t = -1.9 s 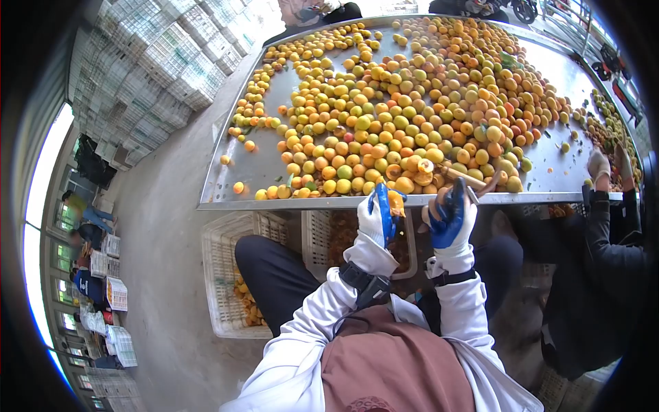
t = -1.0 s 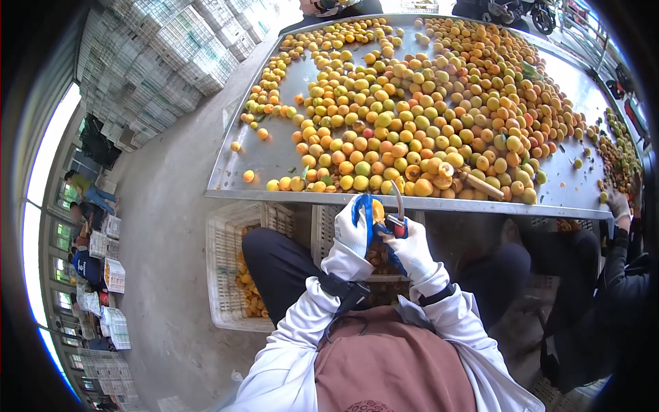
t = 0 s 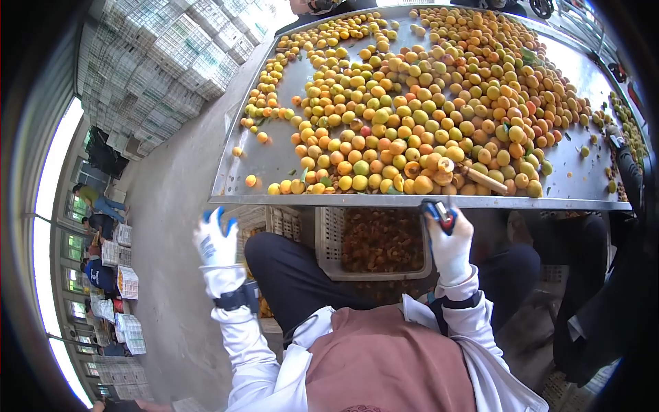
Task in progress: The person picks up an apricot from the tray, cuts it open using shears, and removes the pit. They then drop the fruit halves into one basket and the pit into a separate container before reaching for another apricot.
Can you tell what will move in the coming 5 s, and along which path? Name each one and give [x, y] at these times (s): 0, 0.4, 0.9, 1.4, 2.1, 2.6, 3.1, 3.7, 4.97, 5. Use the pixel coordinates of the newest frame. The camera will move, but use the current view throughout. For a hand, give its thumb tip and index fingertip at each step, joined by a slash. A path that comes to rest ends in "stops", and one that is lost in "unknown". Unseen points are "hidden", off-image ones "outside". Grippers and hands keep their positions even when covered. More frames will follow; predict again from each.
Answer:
red-handled curved knife: [445, 213] [485, 206] [486, 206] [478, 206] [485, 207] [455, 203] [456, 207] [424, 214] [469, 228] [467, 228]
cut apricot: hidden hidden [396, 182] [385, 176] [413, 192] [434, 205] [423, 223] [396, 230] [418, 253] [418, 254]
left hand: [232, 223]/[219, 210] [415, 187]/[434, 185] [400, 161]/[407, 150] [378, 144]/[401, 156] [428, 176]/[428, 172] [431, 206]/[435, 205] [242, 228]/[238, 218] [383, 206]/[410, 217] [412, 226]/[423, 241] [412, 226]/[422, 242]
right hand: [428, 215]/[433, 212] [463, 206]/[461, 206] [461, 208]/[460, 210] [456, 208]/[452, 209] [464, 205]/[459, 212] [436, 212]/[439, 207] [435, 211]/[429, 215] [404, 222]/[407, 217] [445, 221]/[437, 215] [442, 223]/[435, 216]

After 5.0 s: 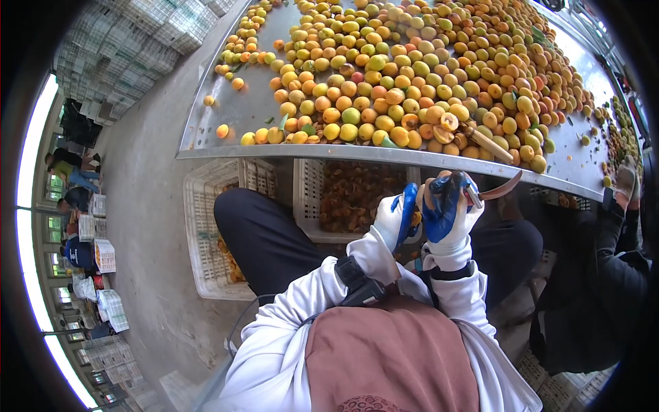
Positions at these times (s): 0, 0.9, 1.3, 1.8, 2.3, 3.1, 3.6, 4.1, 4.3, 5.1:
red-handled curved knife: [481, 196] [432, 187] [398, 183] [418, 195] [445, 192] [441, 160] [421, 163] [412, 123] [439, 112] [480, 99]
cut apricot: [415, 218] [379, 193] [381, 195] hidden hidden hidden hidden hidden hidden hidden
halved apricot: hidden hidden hidden hidden hidden [400, 155] [361, 175] [340, 187] [337, 192] [357, 197]
left hand: [409, 186]/[420, 205] [365, 171]/[379, 185] [375, 185]/[386, 181] [341, 152]/[351, 150] [410, 140]/[407, 132] [396, 164]/[402, 147] [356, 167]/[367, 161] [339, 181]/[355, 171] [339, 187]/[353, 177] [344, 175]/[372, 179]
right hand: [452, 186]/[443, 178] [407, 189]/[399, 192] [375, 211]/[379, 198] [389, 214]/[396, 209] [425, 196]/[424, 191] [411, 163]/[409, 160] [389, 170]/[390, 162] [410, 139]/[421, 126] [440, 126]/[446, 112] [485, 151]/[489, 127]

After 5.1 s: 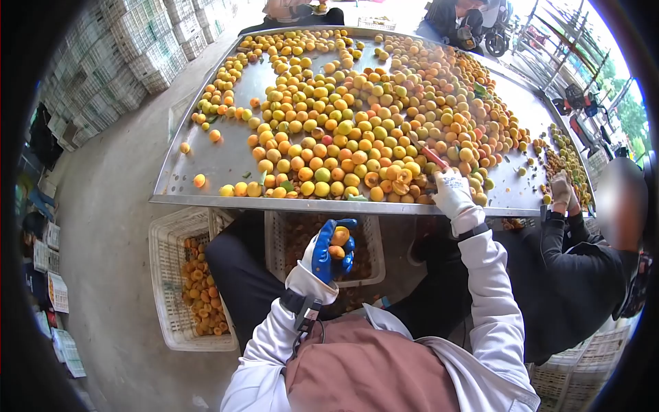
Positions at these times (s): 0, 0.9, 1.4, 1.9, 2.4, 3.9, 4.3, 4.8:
wooden-handled pitting tool: hidden [350, 250] [352, 255] [351, 258] [351, 259] [360, 248] stops
left hand: [327, 223]/[350, 226] [323, 226]/[341, 231] [330, 228]/[345, 232] [336, 231]/[347, 238] [332, 228]/[347, 240] [280, 218]/[268, 188] [374, 181]/[381, 172] [368, 184]/[377, 178]
right hand: [435, 197]/[438, 177] [346, 262]/[348, 262] [345, 262]/[347, 263] [344, 265]/[341, 273] [344, 265]/[341, 276] [354, 260]/[358, 255] [357, 258]/[362, 250] [355, 260]/[361, 255]

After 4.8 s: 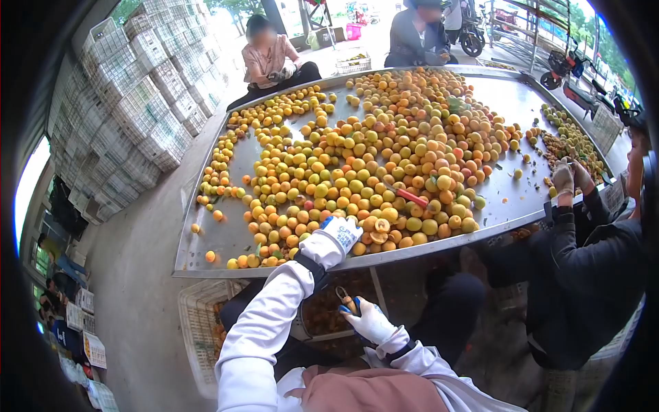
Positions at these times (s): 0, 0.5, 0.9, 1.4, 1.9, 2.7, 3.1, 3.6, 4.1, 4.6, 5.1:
wooden-handled pitting tool: [348, 303] [362, 292] [343, 307] [343, 307] [335, 312] [348, 302] [344, 312] [356, 305] [374, 293] [373, 288] [348, 304]
apricot half: hidden [319, 261] [322, 289] [331, 298] [329, 301] hidden hidden hidden hidden hidden hidden
halved apricot: hidden hidden hidden hidden hidden hidden hidden hidden [354, 303] [348, 293] [334, 292]
left hand: [345, 241]/[355, 233] [316, 255]/[321, 252] [314, 277]/[326, 274] [320, 282]/[337, 288] [324, 285]/[333, 290] [320, 275]/[328, 275] [370, 224]/[368, 210] [387, 234]/[385, 218] [356, 294]/[358, 289] [355, 301]/[356, 288] [336, 298]/[337, 284]
right hand: [341, 312]/[350, 306] [354, 301]/[357, 294] [339, 320]/[341, 310] [340, 317]/[345, 309] [336, 322]/[333, 321] [344, 317]/[342, 314] [341, 322]/[353, 316] [351, 316]/[362, 307] [365, 297]/[366, 291] [361, 295]/[354, 295] [341, 317]/[346, 312]

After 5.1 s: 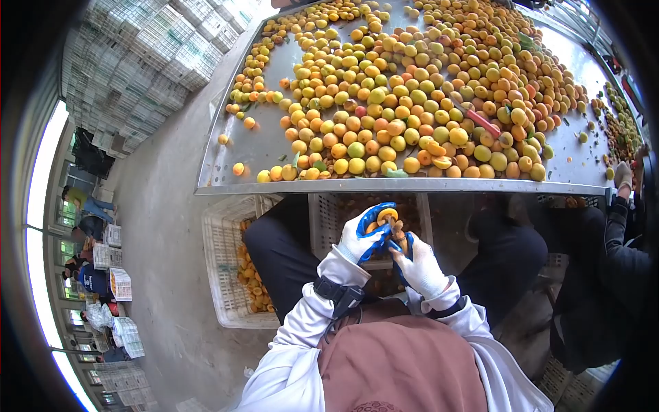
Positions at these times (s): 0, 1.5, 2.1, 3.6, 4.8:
wooden-handled pitting tool: [399, 236] [389, 243] [391, 255] [376, 262] [388, 245]
halved apricot: [385, 218] [385, 228] [382, 242] [367, 236] [217, 267]
left hand: [387, 226]/[390, 208] [373, 207]/[383, 220] [386, 221]/[391, 238] [361, 219]/[368, 230] [201, 255]/[196, 248]
right hand: [390, 251]/[396, 245] [381, 252]/[386, 248] [379, 262]/[377, 267] [374, 279]/[368, 264] [382, 255]/[391, 244]

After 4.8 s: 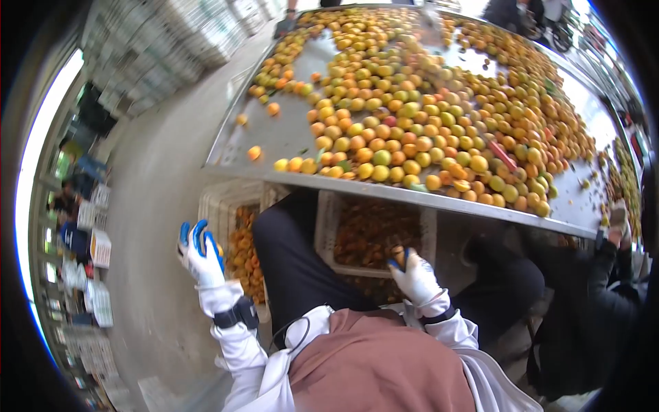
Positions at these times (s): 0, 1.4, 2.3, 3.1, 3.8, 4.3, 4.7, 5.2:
wooden-handled pitting tool: [398, 254] [439, 243] [422, 247] [406, 256] [400, 261] stops
apricot half: hidden [413, 228] [388, 235] [402, 240] [398, 244] [398, 244] [393, 248] [400, 246]
left hand: [203, 235]/[199, 226] [414, 243]/[409, 214] [378, 222]/[395, 229] [394, 225]/[410, 235] [393, 222]/[408, 235] [396, 222]/[406, 239] [395, 228]/[401, 244] [395, 224]/[409, 241]
right hand: [392, 264]/[401, 254] [424, 259]/[428, 244] [409, 258]/[412, 249] [400, 264]/[402, 261] [395, 268]/[391, 267] [393, 272]/[389, 267] [391, 281]/[392, 252] [392, 275]/[386, 267]

